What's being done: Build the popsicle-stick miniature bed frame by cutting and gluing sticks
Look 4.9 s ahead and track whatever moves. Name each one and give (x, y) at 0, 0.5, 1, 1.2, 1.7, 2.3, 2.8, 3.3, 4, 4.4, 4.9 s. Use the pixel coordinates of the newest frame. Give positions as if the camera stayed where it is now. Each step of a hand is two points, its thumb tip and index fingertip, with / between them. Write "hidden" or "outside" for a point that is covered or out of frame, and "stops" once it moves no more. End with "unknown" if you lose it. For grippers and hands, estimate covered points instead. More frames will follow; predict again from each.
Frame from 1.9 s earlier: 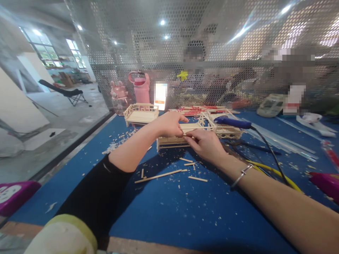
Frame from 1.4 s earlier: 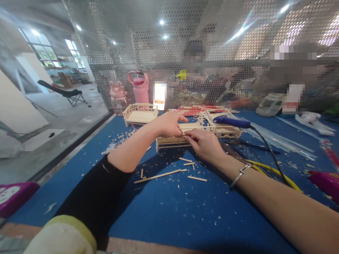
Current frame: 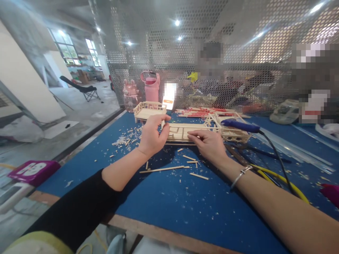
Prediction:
left hand: (167, 125)/(170, 120) (175, 130)/(178, 126) (181, 136)/(194, 117) (188, 135)/(198, 116) (188, 133)/(195, 117) (189, 134)/(197, 116) (184, 132)/(196, 116) (171, 111)/(176, 101) (157, 123)/(157, 117) (158, 124)/(156, 118) (159, 125)/(158, 118)
right hand: (190, 135)/(186, 135) (193, 133)/(189, 136) (190, 133)/(186, 135) (192, 134)/(187, 136) (193, 132)/(186, 132) (193, 135)/(187, 131) (197, 134)/(191, 133) (205, 128)/(203, 125) (215, 156)/(225, 164) (206, 141)/(205, 147) (193, 138)/(190, 138)

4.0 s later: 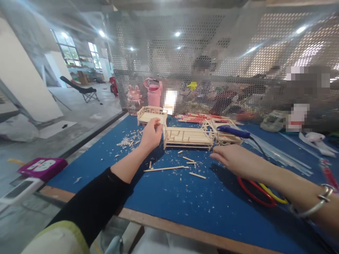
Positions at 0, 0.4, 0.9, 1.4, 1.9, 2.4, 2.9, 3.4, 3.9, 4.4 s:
long wooden stick bed frame: (189, 137) (189, 137) (187, 137) (187, 137) (189, 137) (189, 134) (190, 129) (188, 130) (188, 130) (188, 133)
blue hot glue gun: (234, 131) (234, 131) (234, 131) (234, 131) (230, 130) (255, 114) (231, 133) (221, 136) (219, 136) (222, 134)
left hand: (160, 126)/(160, 121) (160, 127)/(159, 121) (162, 128)/(161, 122) (165, 126)/(166, 127) (174, 143)/(165, 121) (175, 142)/(163, 118) (175, 135)/(159, 118) (175, 136)/(160, 117) (176, 136)/(161, 118) (174, 140)/(164, 117)
right hand: (212, 158)/(220, 165) (204, 144)/(203, 149) (192, 141)/(190, 141) (202, 146)/(194, 139) (222, 132)/(226, 130) (249, 119)/(249, 121) (231, 139)/(231, 152) (221, 144)/(218, 151) (219, 145)/(219, 152) (223, 140)/(221, 148)

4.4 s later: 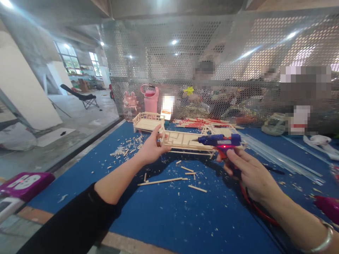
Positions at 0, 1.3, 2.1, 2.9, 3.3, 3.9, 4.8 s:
blue hot glue gun: (224, 143) (219, 148) (234, 157) (236, 137) stops
short wooden stick piece: (179, 162) (179, 162) (180, 163) (188, 151) (185, 152) (180, 151) (186, 145)
left hand: (171, 149)/(161, 124) (167, 150)/(163, 125) (177, 162)/(177, 167) (185, 154)/(184, 156) (180, 151)/(180, 154) (176, 148)/(178, 152) (170, 145)/(172, 131)
right hand: (224, 150)/(223, 158) (222, 153)/(220, 160) (238, 167)/(232, 156) (197, 150)/(195, 152) (186, 152)/(187, 157) (183, 151)/(181, 156) (188, 144)/(185, 145)

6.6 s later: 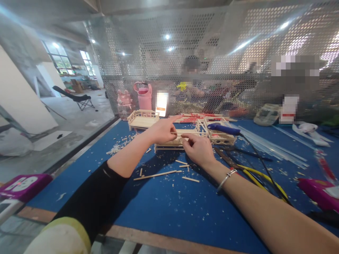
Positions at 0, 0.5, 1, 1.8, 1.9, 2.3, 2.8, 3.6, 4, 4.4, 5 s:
blue hot glue gun: (225, 129) (225, 129) (223, 125) (220, 126) (219, 126) (220, 126) (224, 130) (224, 130) (224, 130) (219, 128) (249, 137)
left hand: (174, 137)/(181, 116) (180, 130)/(184, 124) (167, 134)/(165, 138) (177, 139)/(175, 138) (177, 140)/(175, 139) (176, 137)/(172, 136) (161, 131)/(155, 136) (162, 132)/(155, 137) (162, 132)/(156, 137) (162, 134)/(157, 138) (161, 129)/(154, 135)
right hand: (184, 139)/(180, 136) (184, 130)/(184, 135) (213, 123)/(221, 120) (212, 126)/(220, 125) (214, 127)/(220, 124) (217, 131)/(221, 124) (189, 143)/(179, 138) (189, 143)/(179, 138) (198, 135)/(189, 130) (208, 132)/(216, 129) (254, 139)/(245, 153)

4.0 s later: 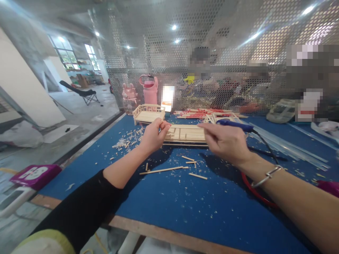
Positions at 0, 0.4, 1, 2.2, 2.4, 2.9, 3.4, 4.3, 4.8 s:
long wooden stick bed frame: (187, 134) (188, 134) (194, 137) (191, 144) (192, 144) (193, 144) (193, 144) (194, 145) (192, 142)
blue hot glue gun: (236, 126) (228, 123) (266, 133) (230, 152) (230, 152) (249, 150) (243, 148) (264, 149) (239, 131)
right hand: (207, 130)/(197, 125) (216, 127)/(224, 125) (273, 135)/(260, 150) (238, 156)/(223, 165) (238, 153)/(222, 164) (254, 152)/(237, 161) (251, 151)/(236, 160) (274, 153)/(267, 168) unknown

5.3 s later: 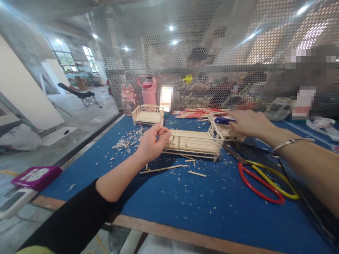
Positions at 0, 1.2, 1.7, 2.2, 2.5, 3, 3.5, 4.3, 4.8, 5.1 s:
blue hot glue gun: (225, 121) (233, 124) stops
left hand: (167, 132)/(160, 138) (171, 144)/(178, 125) (172, 144)/(179, 125) (176, 146)/(183, 126) (176, 147)/(184, 125) (177, 146)/(184, 125) (180, 141)/(194, 117) (181, 142)/(196, 120) stops
right hand: (227, 118)/(226, 115) (194, 143)/(191, 144) (193, 144)/(189, 144) (194, 144)/(189, 143) (192, 143)/(187, 140) (190, 144)/(184, 142) (189, 143)/(184, 142) (189, 146)/(183, 148) (190, 147)/(183, 143) (189, 144)/(183, 145)

